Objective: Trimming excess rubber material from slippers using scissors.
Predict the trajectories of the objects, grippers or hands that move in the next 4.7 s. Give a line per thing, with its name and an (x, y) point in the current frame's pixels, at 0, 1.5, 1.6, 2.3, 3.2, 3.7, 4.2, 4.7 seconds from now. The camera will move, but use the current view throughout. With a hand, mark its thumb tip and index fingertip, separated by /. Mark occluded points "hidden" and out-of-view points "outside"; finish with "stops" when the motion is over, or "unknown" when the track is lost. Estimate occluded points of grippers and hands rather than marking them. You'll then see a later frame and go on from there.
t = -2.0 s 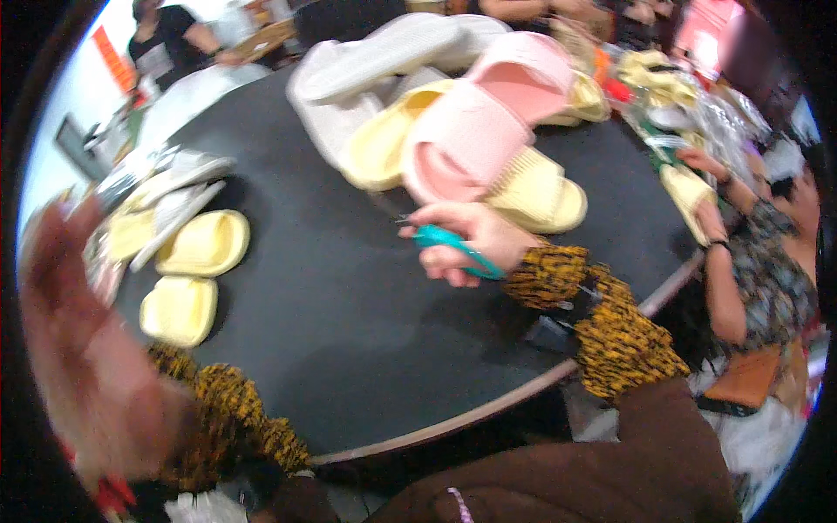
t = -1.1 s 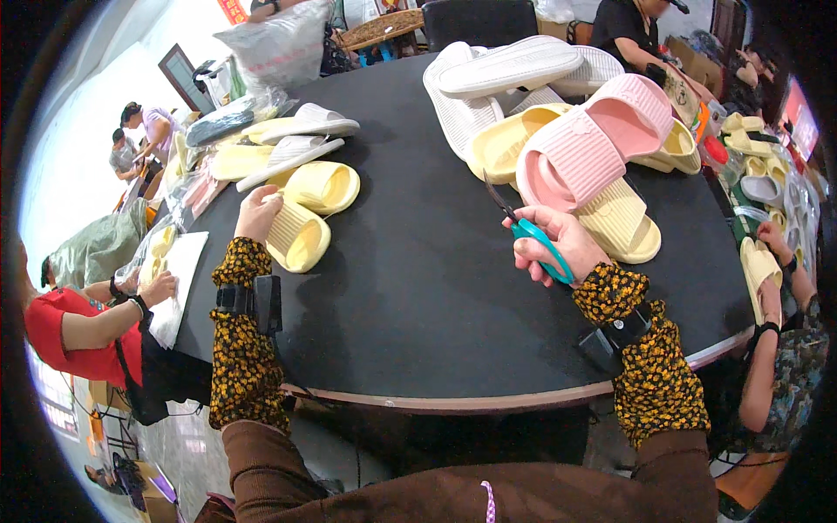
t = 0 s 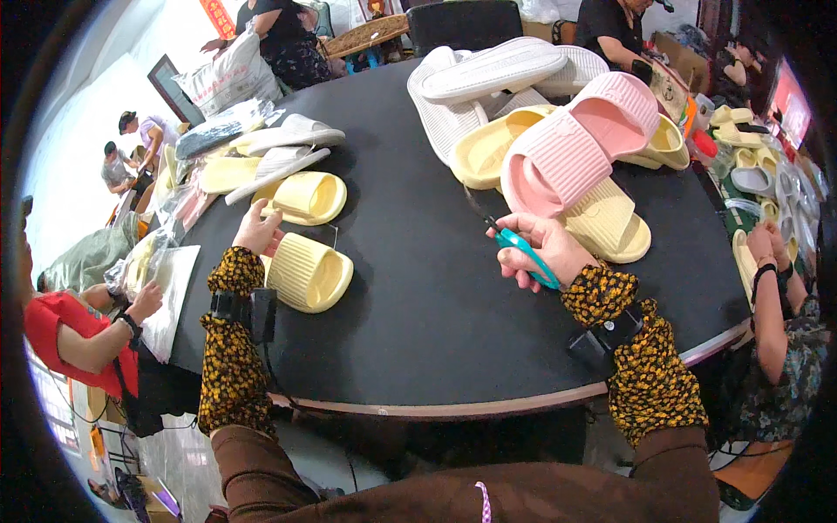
teal-handled scissors: (507, 239) (492, 237) (495, 237) (488, 241) (510, 238) (510, 237) (511, 231) (518, 245)
yellow ribbed slipper: (303, 197) (445, 199) stops
grey ribbed slipper: (296, 133) (296, 133) (296, 133) (303, 140) (333, 190) (323, 253) stops
grey ribbed slipper: (277, 170) (282, 182) (285, 181) (277, 189) (317, 257) (319, 332) stops
left hand: (278, 211)/(267, 200) (318, 176)/(316, 160) (320, 176)/(318, 159) (314, 166)/(315, 157) (287, 195)/(292, 181) (311, 277)/(321, 245) outside/(535, 494) (670, 222)/(602, 210)

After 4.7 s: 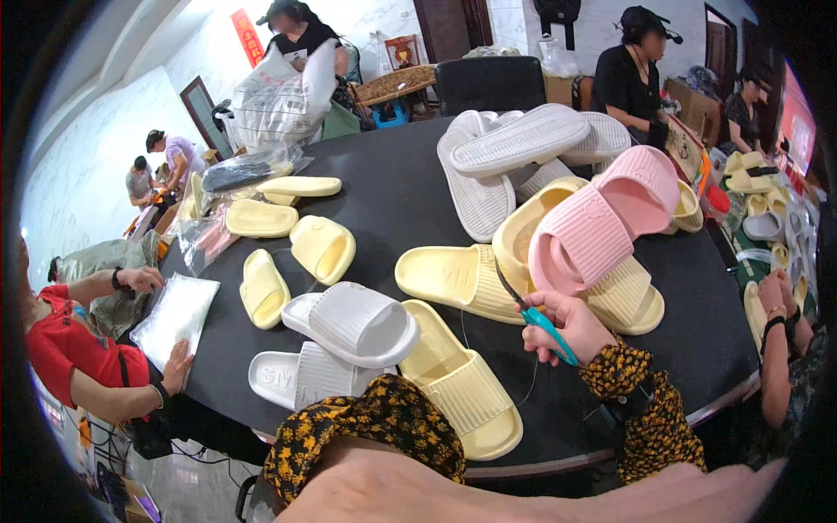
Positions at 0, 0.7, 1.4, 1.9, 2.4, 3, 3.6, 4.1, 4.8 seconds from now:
teal-handled scissors: (535, 318) (530, 318) (530, 304) (525, 311) (518, 317) (521, 312) (525, 303) (527, 293) (507, 315)
yellow ribbed slipper: (459, 383) (459, 383) (459, 383) (459, 383) (459, 383) (459, 383) (459, 383) (416, 356) (482, 52)
yellow ribbed slipper: (460, 278) (460, 278) (460, 278) (460, 278) (460, 278) (460, 278) (460, 278) (481, 300) (478, 158)
grey ribbed slipper: (351, 323) (351, 323) (351, 323) (351, 323) (351, 323) (356, 256) (369, 270) stops
grey ribbed slipper: (314, 378) (314, 378) (314, 378) (314, 378) (347, 381) (316, 314) (395, 369) stops
left hand: (638, 412)/(608, 359) (644, 240)/(601, 253) (589, 339)/(564, 359) (396, 485)/(450, 439) (352, 424)/(366, 383) (318, 318)/(327, 278) (447, 380)/(445, 340) (361, 311)/(370, 279) outside
right hand: (525, 336)/(520, 310) (522, 336)/(515, 313) (527, 328)/(520, 304) (516, 328)/(511, 304) (511, 335)/(507, 309) (512, 329)/(508, 304) (516, 319)/(511, 294) (518, 301)/(511, 279) (497, 327)/(492, 310)

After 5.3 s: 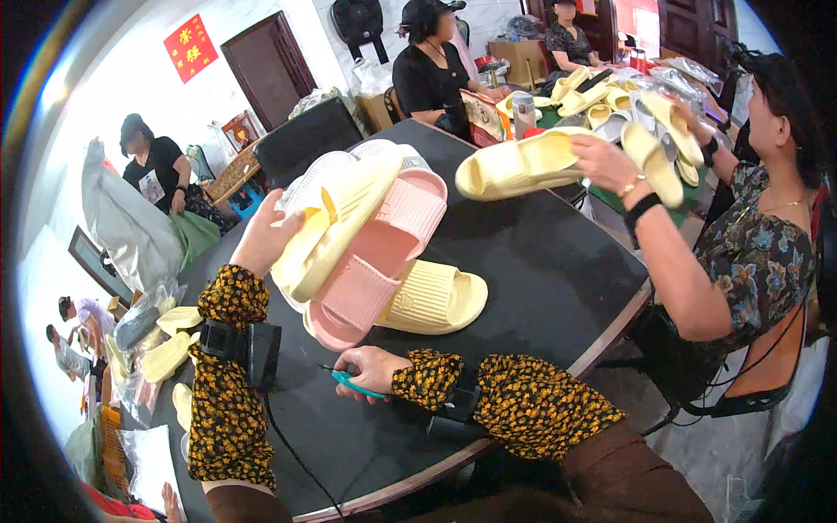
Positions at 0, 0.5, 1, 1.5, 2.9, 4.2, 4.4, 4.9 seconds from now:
teal-handled scissors: (345, 379) (328, 388) (342, 385) (348, 387) hidden (362, 359) stops
yellow ribbed slipper: (345, 220) (315, 238) (316, 239) (382, 235) (377, 244) (384, 258) stops
yellow ribbed slipper: (298, 248) (279, 265) (356, 225) (421, 235) (423, 199) stops
grey ribbed slipper: (227, 375) (227, 375) (227, 375) (227, 375) (227, 375) (227, 375) (229, 390) (242, 404)
grey ribbed slipper: (196, 438) (196, 438) (196, 438) (196, 438) (196, 438) (234, 421) (253, 446) (244, 466)
left hand: (296, 214)/(277, 191) (276, 281)/(259, 255) (369, 282)/(357, 246) (414, 245)/(389, 238) (439, 255)/(454, 227) (219, 410)/(213, 401) (245, 428)/(241, 409) (226, 448)/(220, 435)
right hand: (336, 390)/(339, 373) (321, 402)/(323, 383) (337, 398)/(334, 377) (356, 398)/(353, 405) (341, 393)/(340, 388) (356, 377)/(358, 361) stops

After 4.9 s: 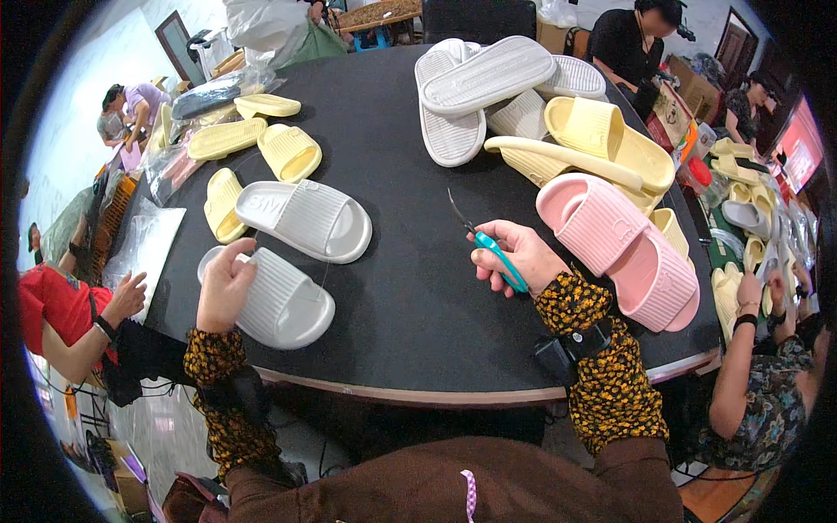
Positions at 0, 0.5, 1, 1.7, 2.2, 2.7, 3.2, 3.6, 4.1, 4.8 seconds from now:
teal-handled scissors: (487, 243) (478, 243) (488, 183) (449, 248) (448, 249) (451, 244) (453, 244) (456, 239) (460, 230) (461, 227)
grey ribbed slipper: (306, 220) (310, 215) (353, 149) (321, 138) (344, 142) (350, 146) (361, 146) (367, 147) (384, 147) (388, 147)
grey ribbed slipper: (272, 297) (294, 284) (409, 203) (368, 189) (387, 199) (388, 206) (395, 208) (396, 210) (400, 221) (400, 224)
left hand: (251, 264)/(250, 245) (283, 241)/(294, 225) (368, 196)/(367, 155) (335, 197)/(316, 163) (351, 208)/(330, 167) (357, 216)/(335, 169) (364, 223)/(344, 171) (365, 222)/(346, 171) (360, 210)/(360, 180) (353, 206)/(358, 180)
right hand: (473, 255)/(472, 241) (467, 258)/(464, 240) (472, 200)/(469, 171) (441, 270)/(449, 232) (443, 267)/(448, 231) (442, 263)/(452, 226) (445, 262)/(454, 226) (446, 256)/(454, 223) (452, 251)/(465, 211) (448, 249)/(462, 207)

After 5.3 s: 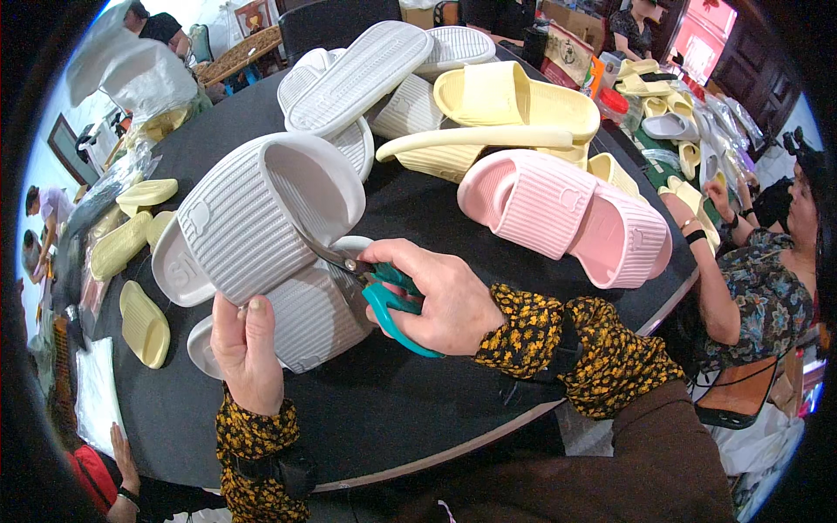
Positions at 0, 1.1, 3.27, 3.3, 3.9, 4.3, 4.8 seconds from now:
teal-handled scissors: (374, 282) (391, 273) (393, 264) stops
left hand: (255, 299)/(243, 260) (277, 301)/(275, 265) (289, 313)/(283, 287) stops
right hand: (373, 313)/(367, 255) (385, 297)/(383, 241) (379, 299)/(381, 233) stops

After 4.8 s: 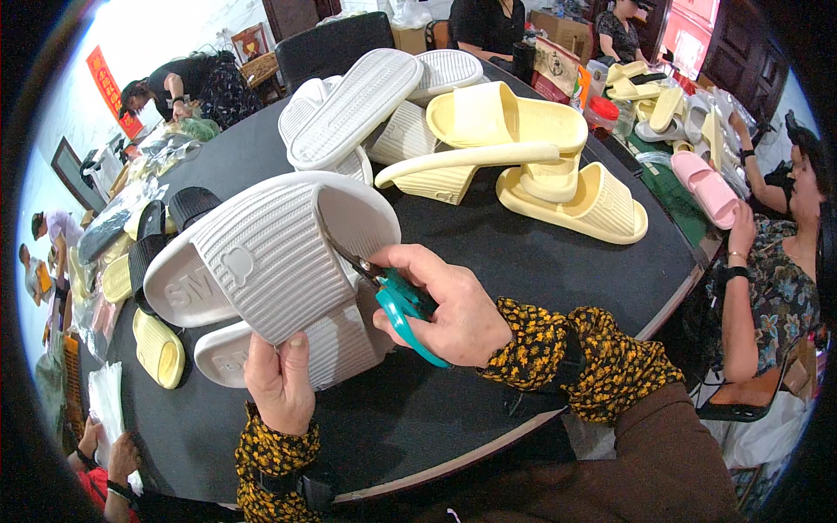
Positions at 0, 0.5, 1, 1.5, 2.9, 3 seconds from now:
teal-handled scissors: (391, 288) (405, 292) (455, 255) (472, 224) hidden hidden
grey ribbed slipper: (273, 252) (282, 249) (233, 266) (243, 250) (254, 240) (248, 246)
grey ribbed slipper: (318, 345) (319, 343) (269, 348) (290, 333) (298, 322) (291, 328)
left hand: (296, 334)/(288, 310) (305, 328)/(297, 302) (314, 321)/(303, 307) (321, 298)/(311, 289) (337, 284)/(327, 282) (329, 293)/(318, 289)
right hand: (380, 318)/(378, 259) (393, 311)/(389, 260) (435, 256)/(430, 211) (455, 233)/(461, 190) (412, 253)/(416, 229) (423, 254)/(426, 225)

